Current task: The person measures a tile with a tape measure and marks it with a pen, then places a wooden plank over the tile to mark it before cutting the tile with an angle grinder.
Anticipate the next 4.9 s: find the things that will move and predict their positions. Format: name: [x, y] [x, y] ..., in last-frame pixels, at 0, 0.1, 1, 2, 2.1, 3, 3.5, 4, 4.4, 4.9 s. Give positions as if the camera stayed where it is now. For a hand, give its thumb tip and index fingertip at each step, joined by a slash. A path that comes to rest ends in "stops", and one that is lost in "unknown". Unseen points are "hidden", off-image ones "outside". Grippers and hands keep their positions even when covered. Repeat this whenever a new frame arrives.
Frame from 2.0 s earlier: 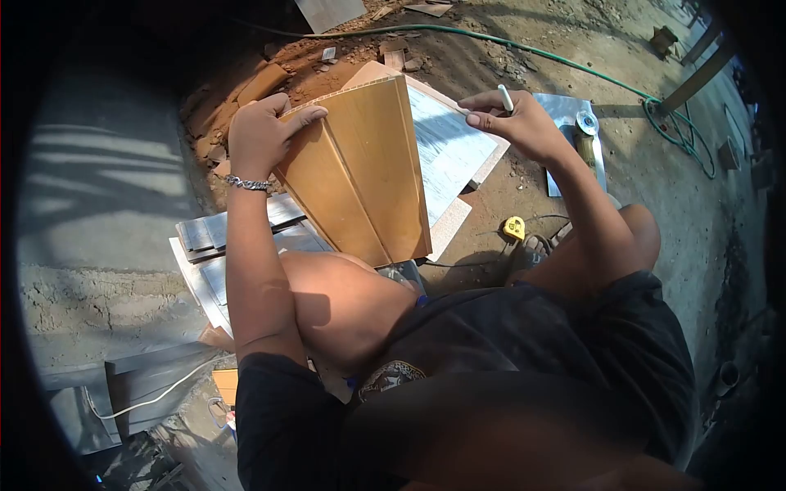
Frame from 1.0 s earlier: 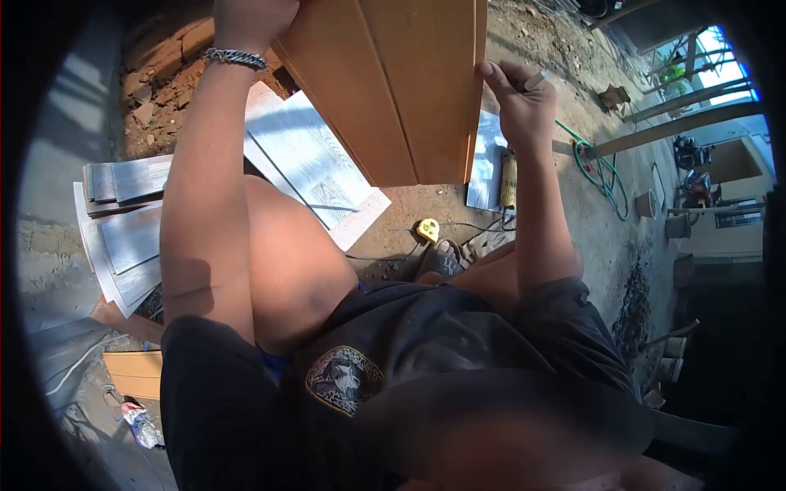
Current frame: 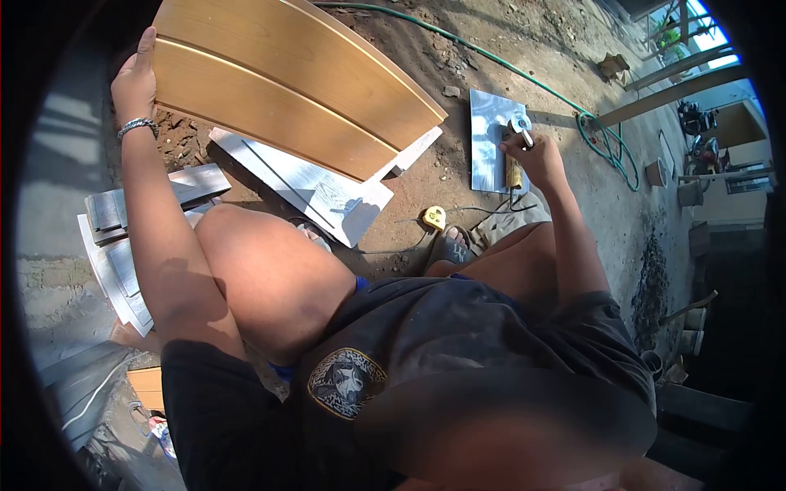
yellow-brown grooved wooden plank: [295, 83] [293, 86] [273, 49] [331, 76] [329, 83] [261, 99] [275, 76] [256, 84] [275, 158] [320, 157]
black pen with white end: [526, 139] [483, 151] [492, 113] hidden hidden [421, 176] [388, 103] [290, 75] [406, 184] [412, 176]
left hand: [156, 29]/[157, 53] [147, 32]/[155, 54] [162, 21]/[152, 72] outside outside [114, 15]/[146, 38] unknown
right hand: [502, 145]/[509, 143] [468, 161]/[472, 153] [477, 113]/[489, 122] outside outside [419, 176]/[413, 169] [396, 112]/[392, 96] [303, 72]/[305, 23] [393, 180]/[389, 186] [400, 170]/[399, 180]

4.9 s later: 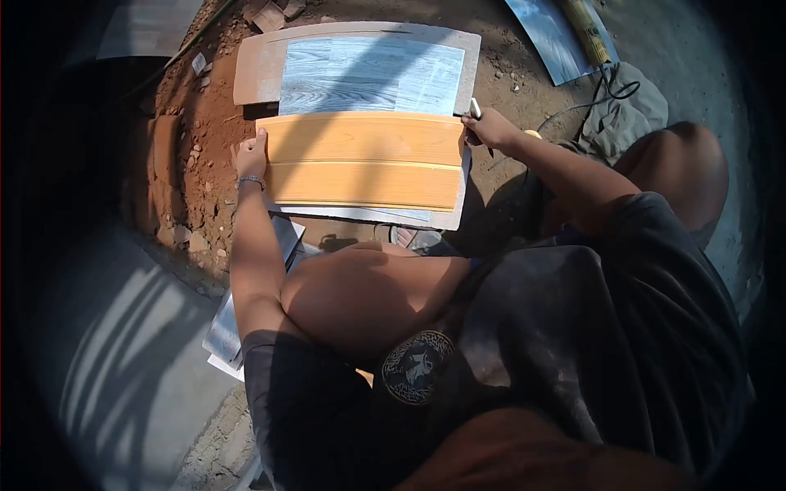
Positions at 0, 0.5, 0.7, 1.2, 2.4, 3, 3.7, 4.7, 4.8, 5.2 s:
yellow-brown grooved wooden plank: [362, 160] [362, 142] stops
black pen with white end: [479, 119] [464, 104] stops
left hand: [262, 130]/[263, 142] [276, 115]/[268, 112] [272, 119]/[262, 120] [266, 130]/[264, 133] [267, 127]/[267, 127] [267, 126]/[266, 127] [268, 126]/[266, 127] [267, 126]/[267, 127] [267, 126]/[267, 127] [268, 123]/[260, 126]
right hand: [461, 120]/[467, 133] [454, 108]/[459, 114] [453, 107]/[459, 111] [460, 105]/[460, 106] [454, 105]/[463, 114] stops

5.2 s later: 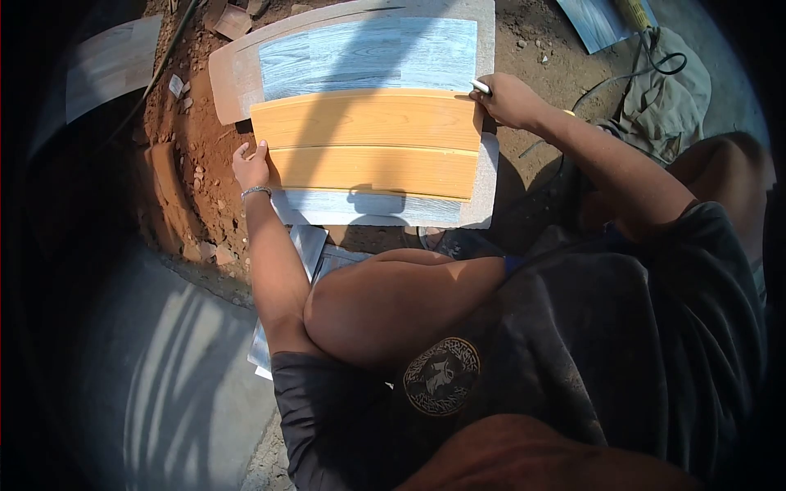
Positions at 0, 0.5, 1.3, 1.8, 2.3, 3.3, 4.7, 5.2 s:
black pen with white end: [484, 88] [483, 86] [334, 41] [268, 86] [270, 92] [272, 91] [275, 90] [303, 91]
left hand: [262, 138]/[255, 141] [351, 147]/[282, 127] [345, 151]/[277, 131] [344, 150]/[281, 131] [344, 150]/[279, 132] [344, 156]/[278, 130] [350, 145]/[282, 124] [347, 150]/[278, 129]
right hand: [473, 94]/[483, 101] [472, 94]/[482, 98] [303, 48]/[322, 58] [264, 92]/[265, 93] [264, 97]/[265, 96] [266, 98]/[268, 97] [269, 101]/[269, 94] [304, 99]/[302, 96]

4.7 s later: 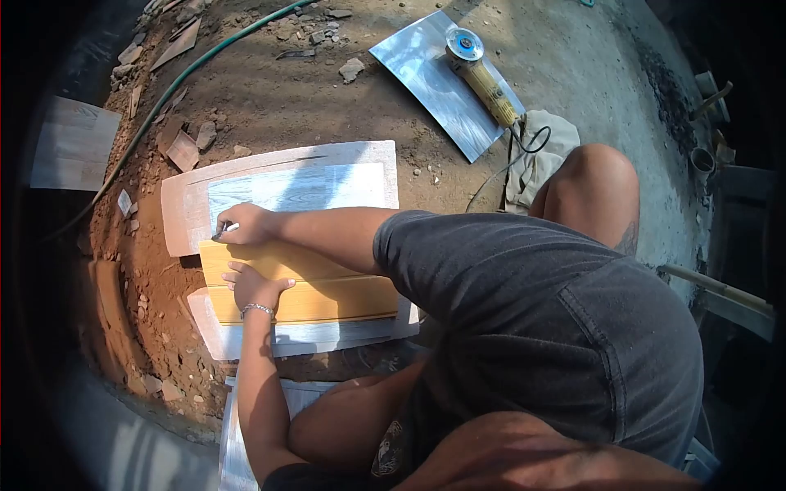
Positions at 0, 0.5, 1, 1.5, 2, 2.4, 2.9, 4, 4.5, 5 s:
yellow-brown grooved wooden plank: [301, 285] [301, 285] [301, 285] [301, 285] [301, 285] [301, 285] [303, 277] [309, 277] [313, 278] [317, 282]
black pen with white end: [226, 230] [250, 232] [341, 222] [406, 216] [502, 168] [499, 223] [355, 137] [392, 144] [397, 152] [386, 155]
left hand: [291, 282]/[230, 262] [289, 285]/[227, 267] [288, 285]/[226, 266] [288, 284]/[230, 267] [288, 286]/[227, 266] [333, 291]/[312, 283] [415, 246]/[396, 246] [393, 254]/[386, 250] stops
right hand: [222, 240]/[221, 232] [253, 240]/[250, 237] [340, 225]/[336, 228] [407, 218]/[402, 220] [496, 183]/[520, 183] [473, 161]/[492, 197] [321, 163]/[345, 175] [391, 104]/[370, 107] [392, 109]/[376, 113] [380, 114]/[366, 117]

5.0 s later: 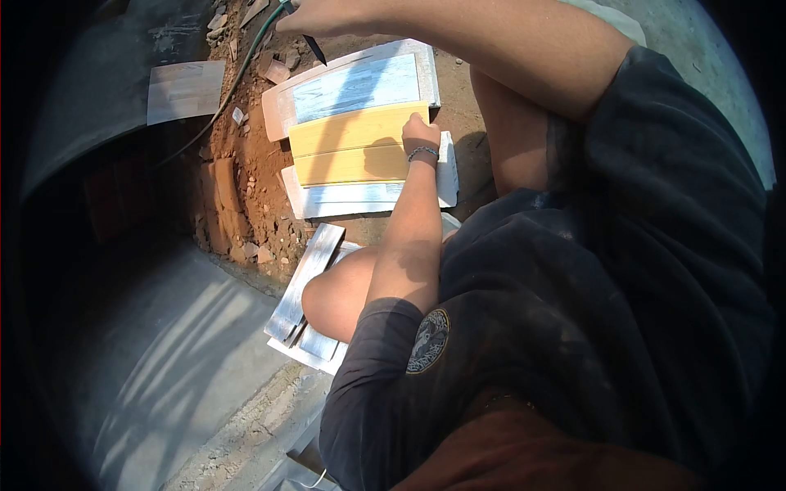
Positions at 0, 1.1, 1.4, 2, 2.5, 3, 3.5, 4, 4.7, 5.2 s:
yellow-brown grooved wooden plank: [359, 144] [272, 193] [247, 274] [313, 328] [313, 351] stops
black pen with white end: [308, 39] [286, 68] [295, 20] [314, 44] [301, 78] [303, 167] [269, 116] [271, 126] [294, 161] hidden
left hand: [428, 125]/[422, 124] [269, 191]/[259, 199] [225, 300]/[226, 304] [273, 346]/[277, 346] [263, 324]/[256, 330] [272, 165]/[278, 163] [250, 178]/[250, 165] [273, 181]/[261, 155] [288, 196]/[313, 183] [245, 216]/[239, 206]
right hand: [280, 27]/[297, 27] [255, 46]/[274, 53] [276, 29]/[290, 30] [295, 50]/[312, 52] [291, 91]/[306, 80] [309, 181]/[326, 158] [263, 109]/[266, 112] [260, 123]/[269, 123] [298, 200]/[304, 187] [334, 461]/[263, 363]

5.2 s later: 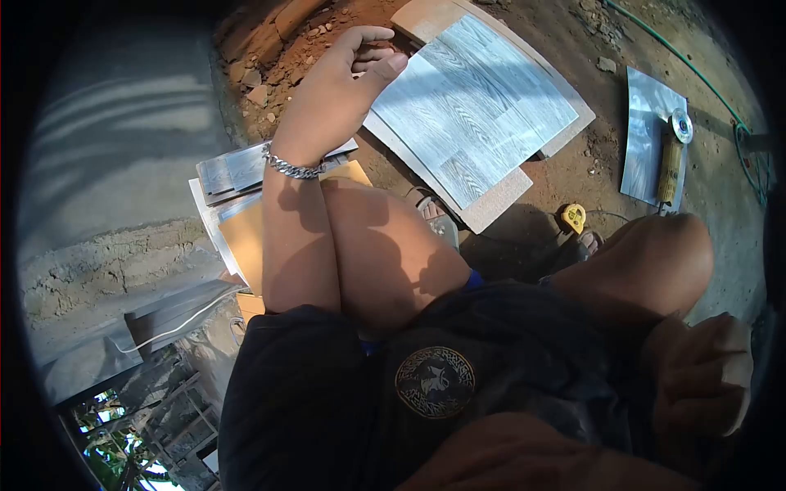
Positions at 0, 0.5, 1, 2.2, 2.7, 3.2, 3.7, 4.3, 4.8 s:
black pen with white end: hidden hidden hidden [731, 347] [675, 323] [627, 334] [642, 333] hidden hidden
left hand: [404, 59]/[388, 39] [449, 68]/[430, 48] [447, 72]/[441, 55] [431, 73]/[428, 53] [443, 83]/[432, 63] [436, 82]/[425, 65] [431, 80]/[426, 67] [393, 127]/[384, 122] [393, 103]/[366, 94]

